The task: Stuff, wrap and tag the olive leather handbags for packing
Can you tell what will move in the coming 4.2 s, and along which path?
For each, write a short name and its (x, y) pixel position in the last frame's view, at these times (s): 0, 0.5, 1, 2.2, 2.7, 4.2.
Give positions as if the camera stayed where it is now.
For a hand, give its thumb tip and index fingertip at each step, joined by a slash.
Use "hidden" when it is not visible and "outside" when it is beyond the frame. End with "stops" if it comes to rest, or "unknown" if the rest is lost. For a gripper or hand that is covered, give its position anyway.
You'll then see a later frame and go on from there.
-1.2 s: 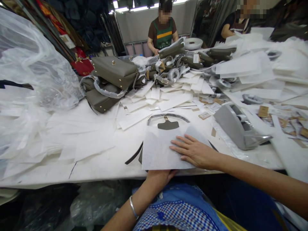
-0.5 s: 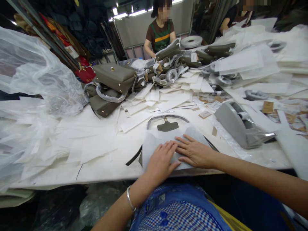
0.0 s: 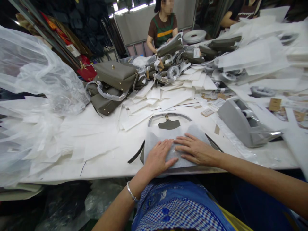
olive leather handbag with wrapped handle: (174, 145) (174, 145) (174, 145) (171, 134) (172, 134) (173, 138)
thin white wrapping sheet: (174, 148) (173, 148) (175, 146) (170, 129) (171, 129) (172, 133)
left hand: (178, 160)/(174, 141) (177, 160)/(174, 142) (177, 160)/(175, 145) (169, 138)/(163, 135) (166, 137)/(161, 137) (166, 131)/(166, 130)
right hand: (182, 157)/(175, 151) (183, 157)/(175, 153) (184, 156)/(175, 150) (180, 133)/(179, 131) (180, 131)/(183, 133) (178, 134)/(183, 135)

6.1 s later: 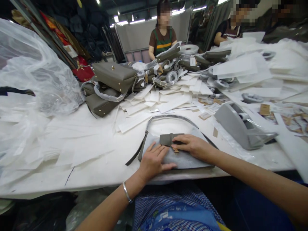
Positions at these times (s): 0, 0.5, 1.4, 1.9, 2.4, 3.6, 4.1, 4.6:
flat white foam strip: (135, 121) (135, 121) (135, 121) (131, 122) (172, 153) (176, 150) (178, 150) (181, 151)
left hand: (176, 165)/(171, 149) (174, 168)/(181, 162) (177, 172)/(181, 164) (175, 171)/(181, 162) (173, 172)/(179, 163) (176, 164)/(180, 150) unknown
right hand: (180, 148)/(172, 147) (180, 150)/(172, 149) (149, 128)/(149, 128) (140, 117)/(138, 118) (182, 162)/(173, 154) (235, 164)/(228, 155) outside (251, 184)/(231, 170)

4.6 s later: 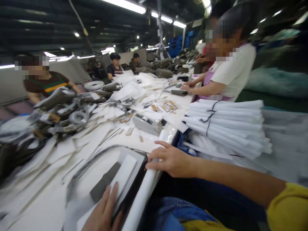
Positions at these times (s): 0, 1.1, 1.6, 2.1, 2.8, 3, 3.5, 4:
olive leather handbag with wrapped handle: (110, 186) (110, 190) (110, 190) (111, 190) (110, 191) (111, 191) (111, 192) (111, 195)
flat white foam strip: (116, 189) (106, 195) (107, 193) (109, 190) (107, 194) (108, 193) (110, 193) (108, 197)
rolled white foam tube: (147, 183) outside outside (114, 212) (99, 229) (99, 229) outside outside
left hand: (113, 205)/(116, 185) (113, 210)/(118, 185) (127, 199)/(120, 180) (125, 201)/(120, 180) (122, 200)/(123, 179) (130, 189)/(127, 174) (130, 190)/(131, 171) (129, 193)/(131, 174)
right hand: (157, 166)/(146, 168) (142, 167)/(127, 171) (141, 170)/(129, 165) (149, 163)/(147, 157) (141, 169)/(127, 176) (142, 169)/(129, 174) (149, 163)/(145, 155) (143, 172)/(143, 167)

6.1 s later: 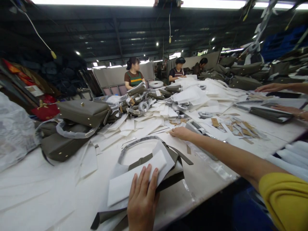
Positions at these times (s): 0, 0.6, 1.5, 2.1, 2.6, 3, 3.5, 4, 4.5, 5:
flat white foam strip: (138, 178) (137, 177) (137, 177) (136, 176) (137, 178) (137, 178) (138, 179) (137, 177) (139, 177) (145, 176)
clear plastic band: (188, 189) (188, 189) (188, 189) (188, 189) (188, 189) (188, 189) (188, 189) (188, 189) (190, 202) (188, 205)
left hand: (152, 187)/(156, 171) (152, 186)/(155, 170) (151, 185)/(155, 169) (151, 185)/(154, 169) (153, 185)/(155, 169) (154, 185)/(155, 169) (153, 185)/(155, 169) (152, 184)/(153, 168) (153, 186)/(157, 170) (158, 186)/(164, 172)
right hand: (173, 137)/(173, 135) (173, 134)/(173, 131) (175, 120)/(176, 117) (189, 143)/(182, 142) unknown

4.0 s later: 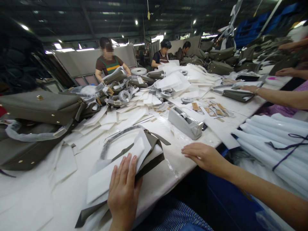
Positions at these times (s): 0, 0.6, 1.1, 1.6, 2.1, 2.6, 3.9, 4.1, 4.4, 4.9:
olive leather handbag with wrapped handle: (122, 171) (125, 168) (127, 167) (138, 169) (132, 169) stops
thin white wrapping sheet: (119, 167) (121, 166) (127, 165) (139, 169) (133, 169) stops
flat white foam strip: (118, 170) (120, 169) (128, 166) (141, 170) (134, 170) stops
clear plastic band: (171, 168) (173, 179) (172, 182) (170, 185) (149, 136) (146, 140) (147, 137) (142, 135) (140, 135) (148, 147)
left hand: (136, 172)/(135, 157) (137, 174)/(139, 158) (142, 173)/(147, 159) (156, 179)/(160, 169) (148, 179)/(153, 167) stops
right hand: (187, 157)/(181, 157) (157, 162)/(152, 148) unknown

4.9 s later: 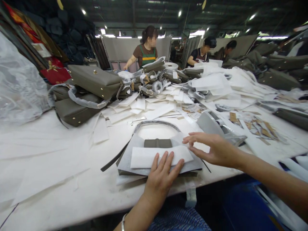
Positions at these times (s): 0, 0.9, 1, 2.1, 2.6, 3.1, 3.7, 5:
clear plastic band: (182, 141) (189, 169) (190, 168) (185, 158) (184, 159) (186, 157) (196, 195) (183, 158)
left hand: (175, 171)/(183, 161) (175, 172)/(184, 161) (176, 173)/(185, 162) (184, 171)/(188, 161) stops
right hand: (192, 149)/(187, 146) (202, 184)/(196, 182) (200, 182)/(195, 178) (194, 173)/(187, 158) (171, 145)/(171, 144) (219, 195)/(207, 190) (211, 222)/(197, 214) (180, 153)/(182, 153)

